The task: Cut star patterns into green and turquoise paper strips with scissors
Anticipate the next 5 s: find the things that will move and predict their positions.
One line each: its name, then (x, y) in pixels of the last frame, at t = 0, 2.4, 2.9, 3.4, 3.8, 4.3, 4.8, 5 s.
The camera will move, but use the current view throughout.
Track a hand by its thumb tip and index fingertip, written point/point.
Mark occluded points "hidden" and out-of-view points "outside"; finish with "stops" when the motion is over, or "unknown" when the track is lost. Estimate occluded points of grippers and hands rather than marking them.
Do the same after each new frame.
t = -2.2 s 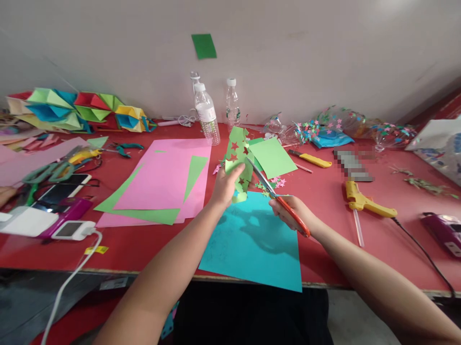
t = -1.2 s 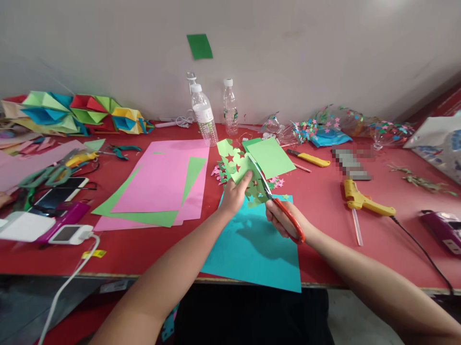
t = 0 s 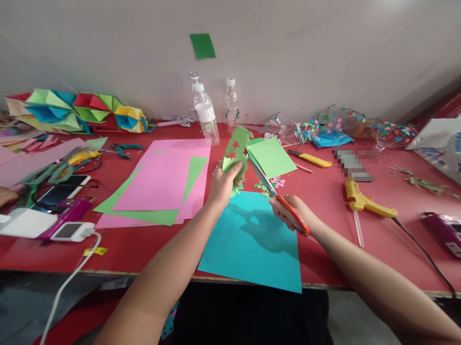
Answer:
red-handled scissors: (279, 198) (283, 193) (274, 205) (278, 200) (279, 202) (285, 187) (288, 176) (285, 177)
green paper strip with star cutouts: (236, 157) (246, 159) (239, 186) (239, 186) (240, 183) (240, 175) (256, 172) (256, 175)
left hand: (244, 162)/(242, 168) (256, 172)/(259, 182) (227, 158)/(240, 168) (235, 173)/(232, 175) (234, 187)/(220, 172) (230, 177)/(216, 165) (255, 180)/(248, 183) (258, 186)/(255, 196)
right hand: (265, 200)/(278, 215) (273, 190)/(275, 211) (258, 209)/(274, 220) (263, 202)/(276, 214) (262, 202)/(276, 213) (270, 188)/(278, 202) (275, 185)/(288, 193) (274, 188)/(284, 193)

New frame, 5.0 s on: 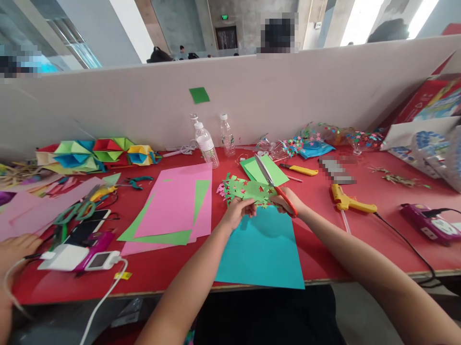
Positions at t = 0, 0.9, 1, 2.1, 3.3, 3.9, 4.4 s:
red-handled scissors: (277, 190) (271, 212) stops
green paper strip with star cutouts: (252, 193) (227, 177) (226, 177) (229, 177) stops
left hand: (256, 200)/(254, 209) (234, 187)/(236, 196) (234, 187)/(237, 194) (235, 188)/(233, 200) (235, 187)/(237, 204) (237, 191)/(242, 197) (238, 191)/(243, 197)
right hand: (270, 200)/(278, 203) (263, 217)/(280, 223) (263, 217)/(279, 224) (259, 212)/(273, 230) (261, 216)/(279, 222) (257, 214)/(272, 228) (258, 213)/(271, 229)

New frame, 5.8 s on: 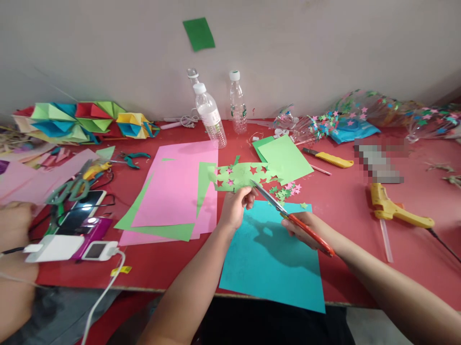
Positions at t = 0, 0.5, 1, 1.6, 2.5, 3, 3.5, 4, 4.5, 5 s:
left hand: (250, 187)/(251, 195) (247, 185)/(248, 195) (254, 184)/(260, 197) (255, 186)/(260, 207) (247, 181)/(250, 196) (244, 181)/(245, 192) stops
right hand: (275, 223)/(294, 234) (276, 221)/(292, 234) (276, 216)/(283, 238) (273, 214)/(279, 238) (272, 218)/(286, 235) (268, 221)/(285, 237) (273, 224)/(289, 238) (278, 227)/(295, 238) (274, 223)/(291, 237) (276, 224)/(290, 239)

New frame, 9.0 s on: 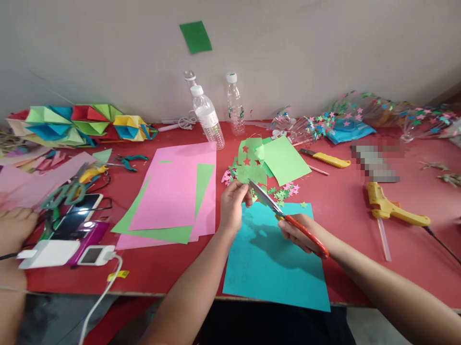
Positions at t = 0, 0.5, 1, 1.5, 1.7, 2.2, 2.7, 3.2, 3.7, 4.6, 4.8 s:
green paper strip with star cutouts: (254, 169) (259, 174) (260, 174) (262, 176) (262, 176) (258, 173) (254, 170) (255, 169) (255, 169) (270, 176) (268, 181)

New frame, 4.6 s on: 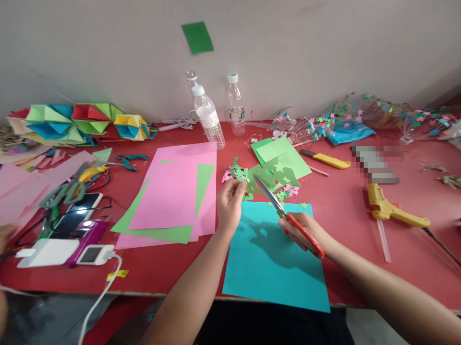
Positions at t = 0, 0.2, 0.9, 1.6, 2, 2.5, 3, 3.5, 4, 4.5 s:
green paper strip with star cutouts: (271, 176) (268, 181) (271, 193) (270, 194) (270, 194) (269, 194) (268, 196) (267, 195) (271, 190) (274, 190)

